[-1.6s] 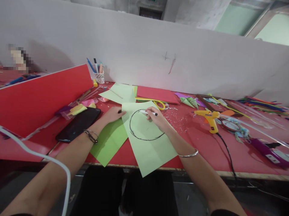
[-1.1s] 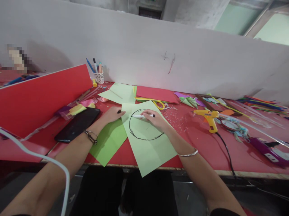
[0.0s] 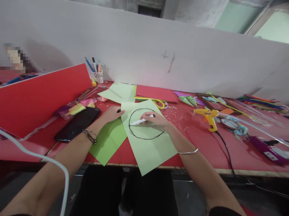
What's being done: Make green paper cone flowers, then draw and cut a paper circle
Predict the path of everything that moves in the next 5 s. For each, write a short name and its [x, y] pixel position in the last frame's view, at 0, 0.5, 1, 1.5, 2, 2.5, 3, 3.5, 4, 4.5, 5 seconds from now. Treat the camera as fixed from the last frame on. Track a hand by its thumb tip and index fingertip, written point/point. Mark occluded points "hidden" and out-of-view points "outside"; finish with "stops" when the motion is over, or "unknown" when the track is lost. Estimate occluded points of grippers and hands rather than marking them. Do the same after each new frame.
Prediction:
light green paper sheet with a drawn circle: [148, 132] [148, 132] [147, 132] [147, 127] [137, 129] [145, 139] [145, 132] [148, 140] [147, 140] [147, 139] [147, 134]
white marker pen: [143, 121] [144, 125] [145, 124] [170, 100] [165, 103] [165, 102] [169, 98] [138, 124] [140, 126] [145, 114] [142, 123]
black marker cap: [119, 110] [119, 111] [119, 111] [117, 110] [114, 104] [116, 105] [117, 106] [120, 110] stops
left hand: [125, 111]/[119, 115] [126, 111]/[119, 115] [125, 112]/[120, 115] [123, 110]/[123, 111] [123, 106]/[123, 107] [123, 103]/[124, 102] [122, 107]/[121, 106] [126, 111]/[124, 112] [126, 111]/[124, 112] [125, 110]/[123, 111] [124, 110]/[123, 110]
right hand: [143, 117]/[141, 121] [144, 117]/[143, 124] [146, 114]/[144, 123] [169, 98]/[167, 100] [158, 105]/[162, 103] [160, 107]/[163, 104] [166, 98]/[163, 98] [140, 118]/[137, 122] [140, 122]/[140, 126] [147, 111]/[144, 114] [142, 117]/[142, 123]

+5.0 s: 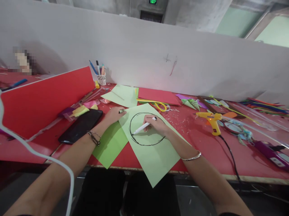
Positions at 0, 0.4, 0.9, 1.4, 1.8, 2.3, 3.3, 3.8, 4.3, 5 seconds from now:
white marker pen: [144, 126] [143, 125] [144, 126] [142, 122] [148, 114] [142, 121] [146, 117] [142, 120] [142, 124] [145, 128]
right hand: [144, 120]/[145, 126] [143, 120]/[144, 125] [144, 120]/[144, 126] [143, 119]/[142, 122] [149, 113]/[147, 115] [143, 120]/[141, 122] [146, 116]/[144, 116] [143, 119]/[141, 121] [143, 121]/[141, 125] [145, 123]/[144, 128]

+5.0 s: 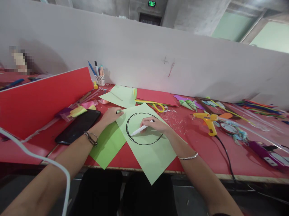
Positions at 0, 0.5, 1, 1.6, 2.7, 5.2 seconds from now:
light green paper sheet with a drawn circle: [147, 136] [147, 135] [147, 136] [147, 135] [145, 129] [139, 125]
white marker pen: [142, 128] [141, 126] [144, 129] [144, 130] [149, 111] [166, 110]
left hand: [124, 112]/[122, 113] [123, 112]/[122, 112] [123, 112]/[122, 112] [123, 112]/[122, 113] [122, 109]/[121, 109] [115, 100]/[117, 105]
right hand: [143, 124]/[141, 129] [142, 122]/[141, 127] [143, 122]/[143, 129] [144, 122]/[142, 130] [156, 107]/[149, 111] [166, 115]/[164, 114]

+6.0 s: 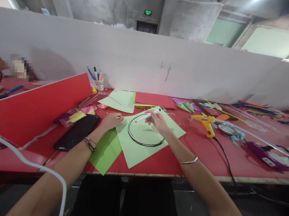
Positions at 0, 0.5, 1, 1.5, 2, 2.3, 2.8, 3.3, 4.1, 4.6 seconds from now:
white marker pen: [148, 116] [142, 124] [141, 125] [143, 120] [144, 121] [142, 123] [140, 126] [142, 128] [152, 111] [155, 111]
left hand: [123, 118]/[121, 121] [124, 118]/[122, 121] [124, 118]/[122, 121] [124, 118]/[122, 121] [124, 118]/[122, 121] [124, 118]/[122, 121] [124, 118]/[122, 121] [123, 118]/[122, 120] [125, 116]/[130, 117] [125, 118]/[125, 119]
right hand: [151, 112]/[147, 114] [142, 121]/[143, 124] [140, 122]/[141, 125] [143, 119]/[140, 119] [144, 119]/[143, 120] [142, 122]/[140, 124] [140, 124]/[140, 127] [143, 124]/[142, 128] [158, 109]/[152, 110] [159, 109]/[154, 110]

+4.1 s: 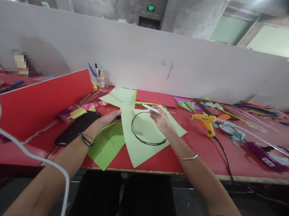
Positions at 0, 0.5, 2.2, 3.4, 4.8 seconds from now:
light green paper sheet with a drawn circle: [149, 131] [147, 125] [140, 128] stops
white marker pen: [153, 109] [156, 108] [142, 116] [137, 118] [137, 118]
left hand: [126, 113]/[131, 115] [126, 115]/[125, 116] [123, 110]/[121, 116] stops
right hand: [158, 107]/[153, 108] [160, 107]/[155, 108] [143, 115]/[139, 114] [137, 118]/[134, 117] [137, 118]/[134, 118]

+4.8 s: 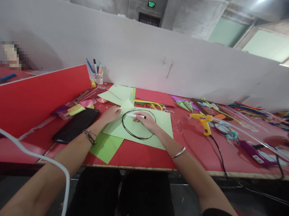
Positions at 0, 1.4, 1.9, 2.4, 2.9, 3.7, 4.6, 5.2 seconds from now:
light green paper sheet with a drawn circle: [140, 127] [141, 127] [141, 127] [140, 124] [134, 103] [134, 99] [139, 99] [136, 98]
white marker pen: [136, 116] [136, 117] [135, 120] [151, 105] [167, 104] [173, 105] [174, 109] [172, 107]
left hand: [121, 110]/[119, 114] [121, 110]/[118, 114] [121, 110]/[119, 114] [120, 108]/[118, 112] [109, 97]/[111, 101] [106, 95]/[109, 98] [118, 108]/[119, 108] [114, 102]/[113, 104]
right hand: [137, 116]/[134, 116] [137, 117]/[133, 116] [138, 118]/[133, 121] [158, 104]/[152, 104] [169, 103]/[165, 101] [167, 107]/[170, 105] [169, 108]/[173, 109] [166, 110]/[169, 107]

